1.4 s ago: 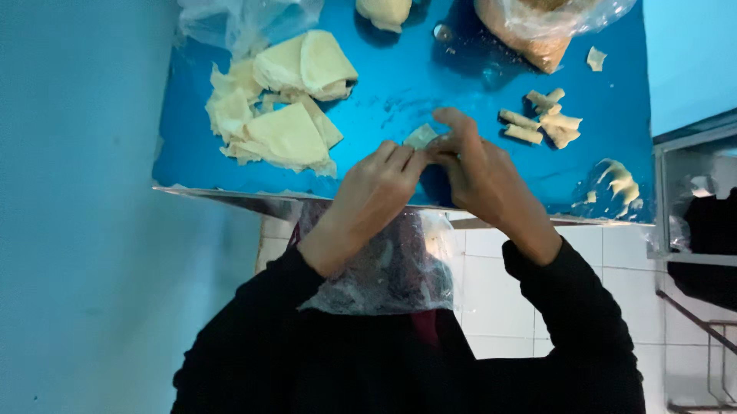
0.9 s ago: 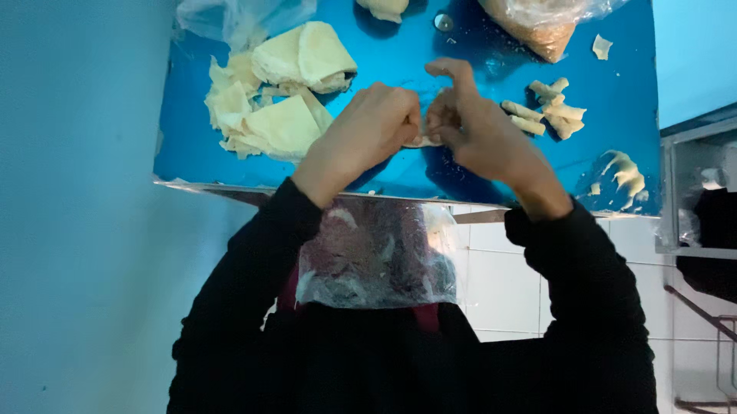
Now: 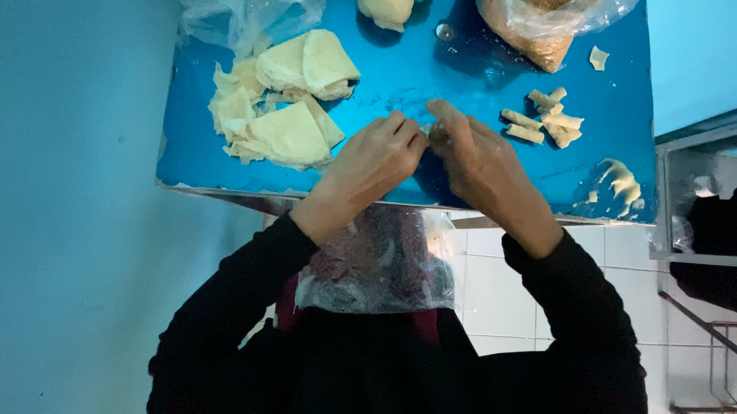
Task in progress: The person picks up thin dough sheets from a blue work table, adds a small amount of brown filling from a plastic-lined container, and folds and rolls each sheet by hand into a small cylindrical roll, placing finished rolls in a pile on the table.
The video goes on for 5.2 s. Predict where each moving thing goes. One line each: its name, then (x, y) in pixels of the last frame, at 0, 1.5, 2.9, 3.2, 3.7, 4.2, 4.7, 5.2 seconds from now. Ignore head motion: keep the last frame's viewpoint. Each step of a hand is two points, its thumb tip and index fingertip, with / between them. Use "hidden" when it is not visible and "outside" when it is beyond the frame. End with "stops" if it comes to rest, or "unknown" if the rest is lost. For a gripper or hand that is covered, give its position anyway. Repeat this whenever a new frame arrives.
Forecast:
small filled dough roll: (426, 133) (521, 97) stops
thin dough wrapper: hidden hidden (375, 134) (377, 139) (382, 144) (414, 134) (430, 154) (430, 154)
thin dough wrapper: hidden hidden hidden hidden hidden (365, 140) (344, 132) (302, 134)
left hand: (407, 152)/(410, 143) (268, 152)/(266, 110) (367, 147)/(360, 143) (364, 146)/(358, 145) (371, 150)/(362, 145) (354, 134)/(342, 125) (363, 154)/(362, 123) (409, 204)/(413, 179)
right hand: (447, 145)/(436, 106) (400, 139)/(395, 99) (389, 150)/(414, 97) (395, 144)/(425, 101) (398, 150)/(424, 106) (423, 139)/(451, 92) (474, 161)/(502, 106) (637, 230)/(615, 191)

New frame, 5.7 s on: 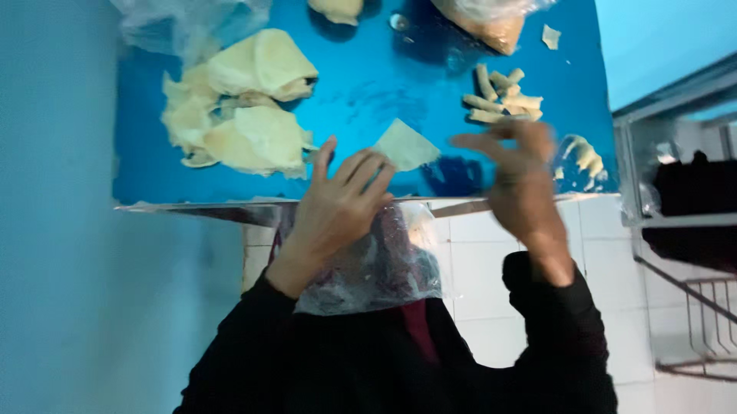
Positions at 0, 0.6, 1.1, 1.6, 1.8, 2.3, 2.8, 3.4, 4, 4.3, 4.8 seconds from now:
thin dough wrapper: (404, 146) (404, 146) (404, 146) (404, 146) (404, 146) (404, 146) (404, 144) (400, 138) (398, 132) (399, 138) (399, 131)
left hand: (390, 200)/(390, 167) (388, 196)/(385, 166) (387, 194)/(387, 163) (374, 165)/(363, 146) (377, 162)/(361, 148) (369, 153)/(360, 151) (382, 153)/(378, 147) (385, 166)/(391, 153) (385, 153)/(388, 148) (385, 139)/(390, 138) (380, 145)/(383, 141)
right hand: (509, 170)/(470, 148) (448, 156)/(402, 138) outside outside (462, 32)/outside (420, 149)/(409, 111) (442, 146)/(432, 97) (423, 163)/(415, 107) (419, 148)/(403, 95) (414, 140)/(407, 84) (415, 141)/(405, 103)

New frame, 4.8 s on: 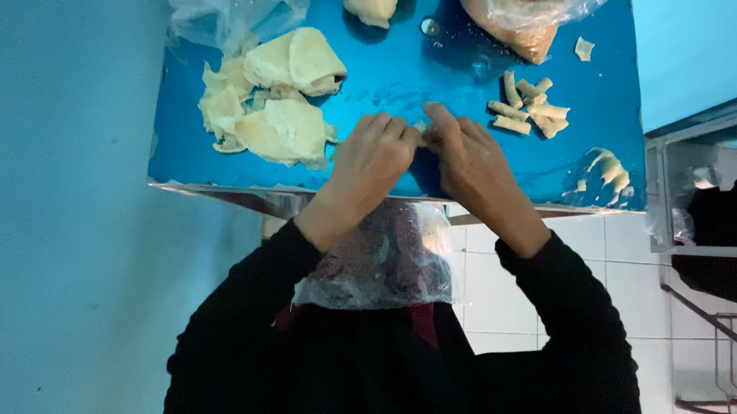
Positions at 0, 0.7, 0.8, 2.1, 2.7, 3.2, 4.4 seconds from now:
thin dough wrapper: (421, 135) (422, 130) (422, 126) hidden (519, 93) stops
thin dough wrapper: (295, 129) (295, 129) (295, 129) (445, 62) (416, 145) (405, 147) (420, 163)
left hand: (402, 148)/(404, 143) (402, 165)/(402, 146) (415, 155)/(409, 118) (273, 138)/(270, 111) (395, 180)/(395, 162) (333, 148)/(337, 146) (413, 156)/(404, 128)
right hand: (437, 146)/(429, 107) (450, 158)/(436, 118) (446, 151)/(431, 105) (449, 66)/(467, 22) (627, 210)/(603, 176) (432, 174)/(432, 153) (447, 148)/(460, 120)

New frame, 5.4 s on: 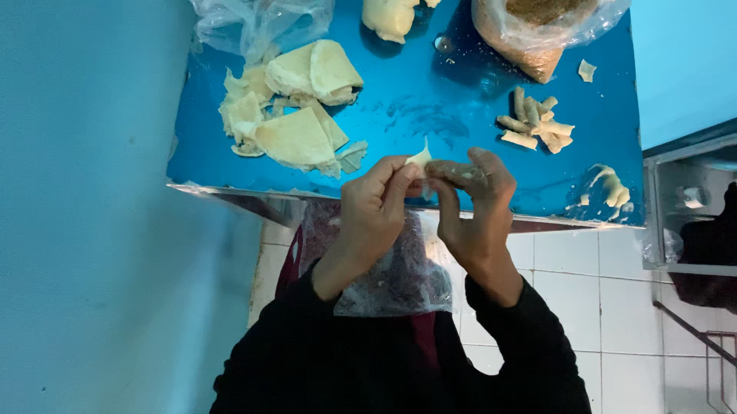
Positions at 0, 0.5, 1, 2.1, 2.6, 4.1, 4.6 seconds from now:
thin dough wrapper: (420, 164) (421, 163) (434, 174) (436, 170) (439, 165) stops
left hand: (415, 169)/(419, 158) (418, 176)/(413, 156) (404, 176)/(405, 155) (429, 169)/(411, 161) (419, 151)/(410, 150) (415, 208)/(427, 175) (404, 196)/(413, 177)
right hand: (435, 179)/(475, 156) (435, 184)/(473, 151) (459, 174)/(487, 137) (441, 191)/(474, 118) (464, 154)/(499, 102) (547, 107)/(521, 95) unknown

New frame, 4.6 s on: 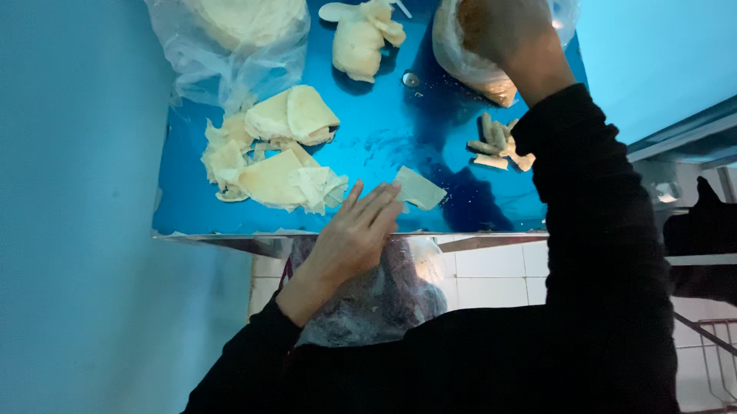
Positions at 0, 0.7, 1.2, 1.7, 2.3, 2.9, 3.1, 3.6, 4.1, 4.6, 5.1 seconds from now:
thin dough wrapper: (419, 189) (419, 189) (419, 189) (419, 191) (416, 186) (414, 180) (415, 183) (412, 179) (407, 183) (411, 159) (491, 107)
thin translucent dough wrapper: (319, 186) (319, 186) (319, 186) (319, 186) (319, 186) (319, 186) (319, 186) (319, 186) (319, 186) (330, 185) (364, 181)
left hand: (389, 224)/(396, 206) (392, 208)/(381, 196) (390, 205)/(382, 200) (402, 204)/(398, 197) (400, 206)/(404, 199) (400, 204)/(401, 194) (403, 191)/(402, 186) (393, 193)/(398, 182) (396, 207)/(391, 185) (325, 173)/(313, 154) (352, 163)/(357, 169)

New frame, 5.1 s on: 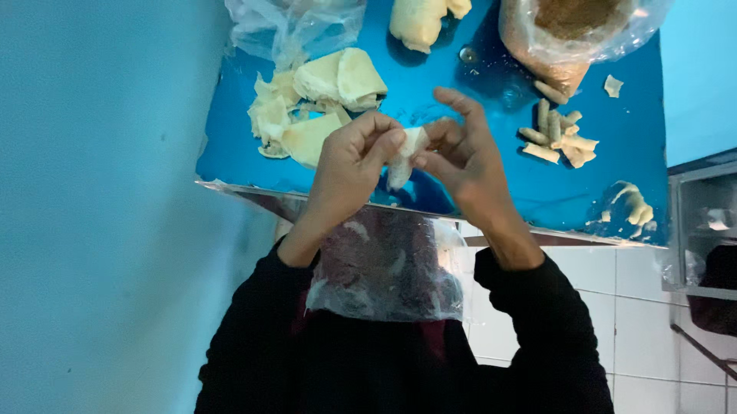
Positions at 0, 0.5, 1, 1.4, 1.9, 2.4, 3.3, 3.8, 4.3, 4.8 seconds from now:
thin translucent dough wrapper: (404, 155) (440, 176) (449, 182) (464, 163) (453, 155) (454, 168) stops
left hand: (397, 133)/(399, 141) (430, 155)/(436, 168) (446, 168)/(451, 171) (446, 150)/(449, 139) (427, 192)/(440, 170) (425, 224)/(430, 192) (435, 222)/(444, 181) (437, 220)/(442, 177) (437, 216)/(443, 173) (433, 210)/(441, 171)
right hand: (421, 163)/(445, 97) (477, 159)/(489, 111) (473, 179)/(498, 120) (481, 168)/(513, 101) (483, 185)/(494, 137) (658, 274)/(652, 227) (655, 263)/(628, 222) (485, 160)/(457, 129) (567, 101)/(555, 86) (538, 18)/outside

